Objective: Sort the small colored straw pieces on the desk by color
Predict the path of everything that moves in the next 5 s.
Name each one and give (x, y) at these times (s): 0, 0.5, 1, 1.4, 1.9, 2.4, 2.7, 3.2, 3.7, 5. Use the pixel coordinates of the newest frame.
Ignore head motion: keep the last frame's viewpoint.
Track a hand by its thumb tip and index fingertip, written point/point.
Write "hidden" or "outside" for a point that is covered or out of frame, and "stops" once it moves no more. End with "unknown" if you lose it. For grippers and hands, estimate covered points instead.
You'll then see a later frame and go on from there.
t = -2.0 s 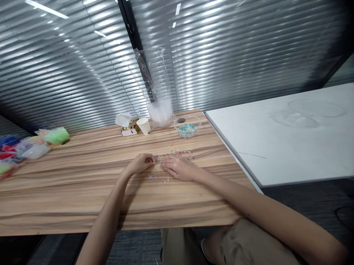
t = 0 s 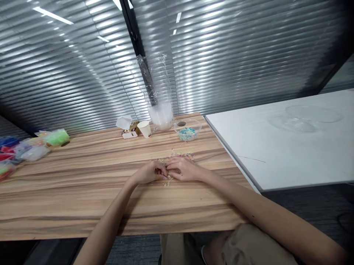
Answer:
left hand: (167, 178)/(167, 178) (168, 173)/(167, 175) (164, 164)/(162, 168) (165, 166)/(164, 169) (166, 167)/(165, 170) (165, 166)/(165, 170) (165, 166)/(165, 170) (166, 167)/(165, 170) (166, 167)/(164, 171) (150, 170)/(150, 168)

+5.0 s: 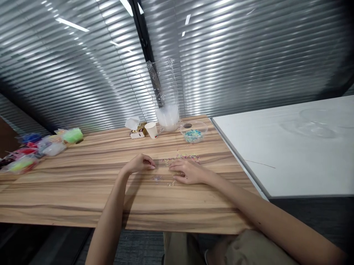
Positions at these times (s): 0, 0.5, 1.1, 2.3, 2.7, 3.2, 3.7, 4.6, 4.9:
small colored straw pieces: (175, 160) (176, 162) (174, 168) (179, 165) (180, 164) (180, 164) (182, 160) stops
left hand: (156, 169)/(156, 168) (159, 174)/(159, 174) (165, 174)/(162, 177) (171, 173)/(170, 174) (172, 163)/(171, 165) (174, 166)/(174, 167) (185, 175)/(192, 166) (184, 173)/(191, 164) (183, 171)/(186, 155)
right hand: (175, 177)/(170, 175) (175, 181)/(167, 180) (183, 159)/(175, 161) (187, 157)/(185, 160) (191, 166)/(189, 167) (192, 164)/(189, 168) (195, 160)/(191, 164) (192, 162)/(189, 164) (191, 163)/(189, 164)

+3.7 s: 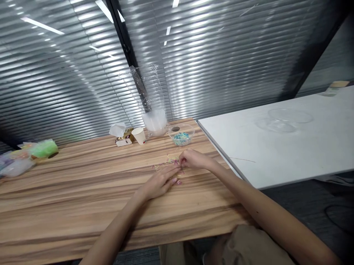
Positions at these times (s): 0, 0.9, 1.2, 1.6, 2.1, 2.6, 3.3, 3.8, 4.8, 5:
small colored straw pieces: (173, 165) (174, 165) (175, 165) (175, 166) (173, 165) (176, 168) (172, 169) (168, 172) stops
left hand: (176, 180)/(183, 170) (176, 178)/(182, 168) (174, 177)/(176, 160) (173, 175)/(175, 158) (176, 177)/(182, 169) (182, 168)/(184, 172) (150, 167)/(152, 168) (149, 174)/(150, 177) (158, 185)/(153, 186) (154, 192)/(150, 190)
right hand: (185, 163)/(182, 168) (183, 165)/(180, 168) (182, 167)/(180, 169) (180, 167)/(177, 168) (178, 167)/(178, 169) (183, 146)/(182, 149) (183, 147)/(182, 150) (176, 152)/(174, 153) (182, 176)/(181, 179) (178, 180)/(177, 181)

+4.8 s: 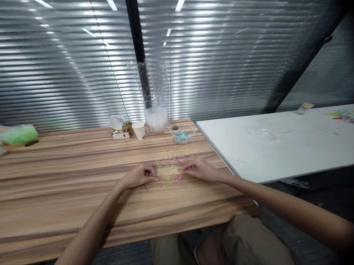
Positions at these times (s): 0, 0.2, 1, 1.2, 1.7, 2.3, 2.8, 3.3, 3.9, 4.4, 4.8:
left hand: (159, 180)/(153, 181) (155, 186)/(150, 185) (154, 181)/(150, 183) (154, 180)/(150, 183) (149, 170)/(148, 175) (152, 163)/(155, 156) (166, 168)/(170, 157) (167, 168)/(171, 159) (169, 154)/(169, 157) (166, 157)/(168, 158) (165, 156)/(167, 158)
right hand: (184, 172)/(182, 174) (179, 175)/(178, 176) (178, 175)/(177, 177) (179, 173)/(178, 177) (156, 181)/(154, 185) (180, 150)/(178, 152) (176, 161)/(170, 160) (176, 158)/(171, 158) (176, 159)/(171, 158) (174, 159)/(173, 158) (173, 159)/(172, 160)

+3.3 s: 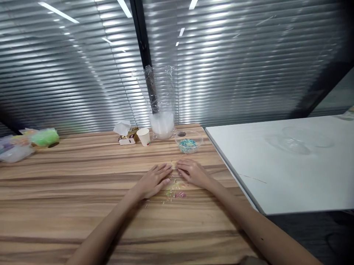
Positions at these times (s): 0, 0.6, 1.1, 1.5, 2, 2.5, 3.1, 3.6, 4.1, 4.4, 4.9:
left hand: (168, 181)/(174, 170) (172, 165)/(173, 167) (169, 167)/(171, 168) (168, 166)/(171, 168) (173, 174)/(176, 177) (173, 174)/(176, 178) (180, 159)/(180, 161) (177, 160)/(182, 162) (175, 160)/(178, 159) stops
right hand: (179, 170)/(174, 169) (179, 170)/(175, 169) (177, 170)/(176, 169) (176, 170)/(175, 171) (178, 169)/(177, 171) (181, 165)/(181, 168) (184, 164)/(178, 161) (182, 166)/(175, 166) (185, 167)/(183, 167) (182, 174)/(181, 175) (182, 174)/(181, 176)

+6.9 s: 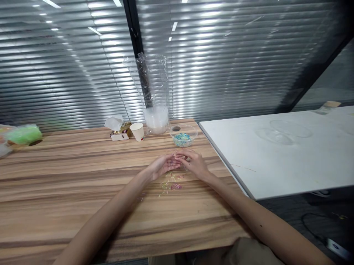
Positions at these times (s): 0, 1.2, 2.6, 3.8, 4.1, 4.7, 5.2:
right hand: (178, 158)/(175, 154) (178, 158)/(174, 155) (176, 160)/(171, 158) stops

